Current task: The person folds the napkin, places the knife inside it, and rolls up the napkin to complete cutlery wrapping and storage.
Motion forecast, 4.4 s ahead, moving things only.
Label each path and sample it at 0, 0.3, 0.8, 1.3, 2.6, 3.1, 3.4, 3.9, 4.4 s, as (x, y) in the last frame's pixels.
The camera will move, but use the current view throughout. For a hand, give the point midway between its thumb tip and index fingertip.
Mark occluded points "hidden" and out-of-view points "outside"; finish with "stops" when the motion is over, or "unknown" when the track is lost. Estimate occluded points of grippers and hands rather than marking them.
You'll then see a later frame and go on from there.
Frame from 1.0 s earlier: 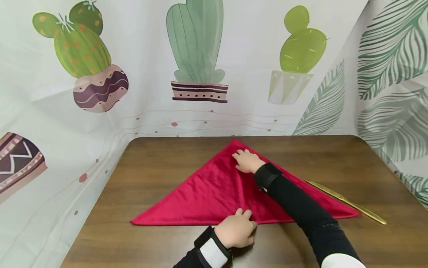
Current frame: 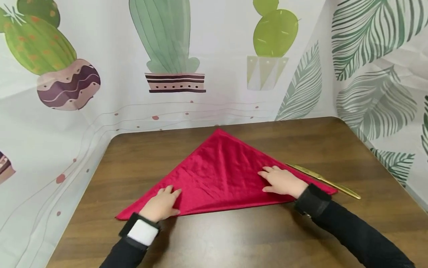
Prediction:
gold table knife: (324, 179) (324, 179) (324, 179) (326, 180) (229, 198) (227, 201) stops
left hand: (178, 202) (150, 211) (127, 214) (118, 215) (117, 216) (117, 217) (117, 217) (118, 215) (145, 186)
right hand: (259, 183) (291, 189) (324, 183) (334, 187) (241, 198) (237, 202) (237, 201) (236, 201) (222, 187)

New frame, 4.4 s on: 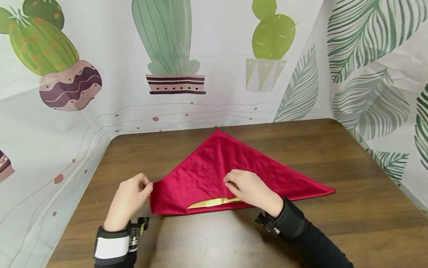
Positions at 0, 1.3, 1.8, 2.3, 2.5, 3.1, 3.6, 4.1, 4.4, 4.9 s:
red satin napkin: (226, 176) (237, 172) (238, 173) stops
left hand: (146, 186) (201, 197) (207, 210) (207, 213) (208, 215) (210, 219) (207, 208) (197, 159) (190, 160) (191, 159)
right hand: (222, 186) (232, 183) (246, 193) (251, 199) (252, 200) (243, 204) (240, 218) (242, 219) (243, 217) (244, 214)

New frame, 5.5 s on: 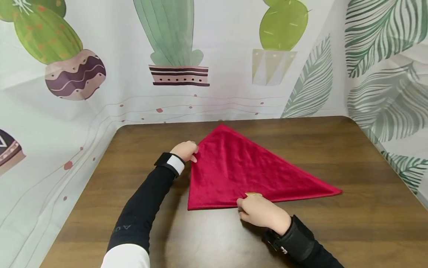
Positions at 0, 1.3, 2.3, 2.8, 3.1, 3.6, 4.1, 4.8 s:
red satin napkin: (240, 171) (240, 172) (241, 172) (239, 171) (240, 171) (239, 171) (240, 171) (230, 170)
left hand: (192, 159) (193, 177) (242, 213) (244, 215) (245, 216) (245, 217) (245, 216) (250, 188)
right hand: (240, 212) (240, 213) (256, 202) (317, 177) (332, 184) (333, 189) (330, 174) (268, 172)

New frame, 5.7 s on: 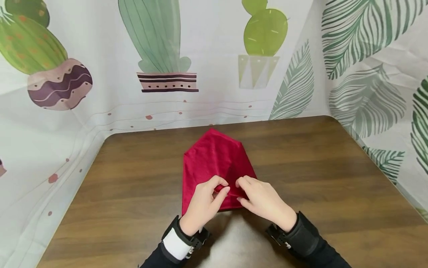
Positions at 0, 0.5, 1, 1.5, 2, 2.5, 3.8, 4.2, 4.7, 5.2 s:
left hand: (224, 188) (192, 198) (181, 208) (181, 210) (179, 210) (180, 211) (226, 216) (226, 219) stops
right hand: (235, 193) (247, 197) (239, 208) (242, 208) (239, 205) (238, 201) (237, 206) (235, 197) (232, 166) (231, 150)

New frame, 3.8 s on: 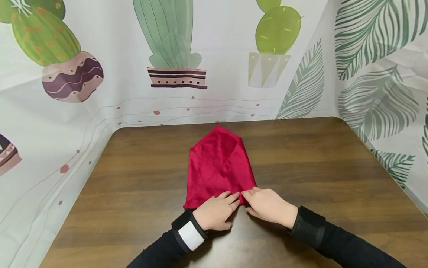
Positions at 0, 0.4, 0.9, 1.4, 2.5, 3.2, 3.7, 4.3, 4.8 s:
left hand: (232, 212) (232, 215) (232, 216) (232, 217) (202, 203) (207, 202) (207, 198) (210, 201) (211, 200)
right hand: (243, 203) (241, 195) (238, 163) (238, 148) (241, 202) (236, 201) (230, 201) stops

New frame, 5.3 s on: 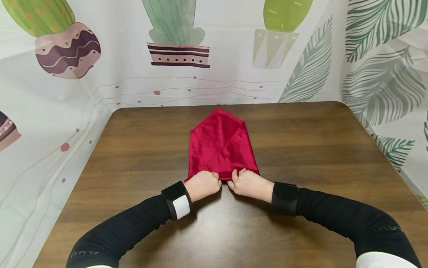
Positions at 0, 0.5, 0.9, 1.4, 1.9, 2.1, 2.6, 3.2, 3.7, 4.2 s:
left hand: (209, 182) (199, 181) (197, 178) (195, 173) (192, 169) (192, 170) (190, 173) (192, 167) (193, 164) (191, 166)
right hand: (231, 179) (233, 180) (231, 177) (234, 167) (236, 165) (238, 165) (242, 166) (240, 162) (240, 159) (245, 164)

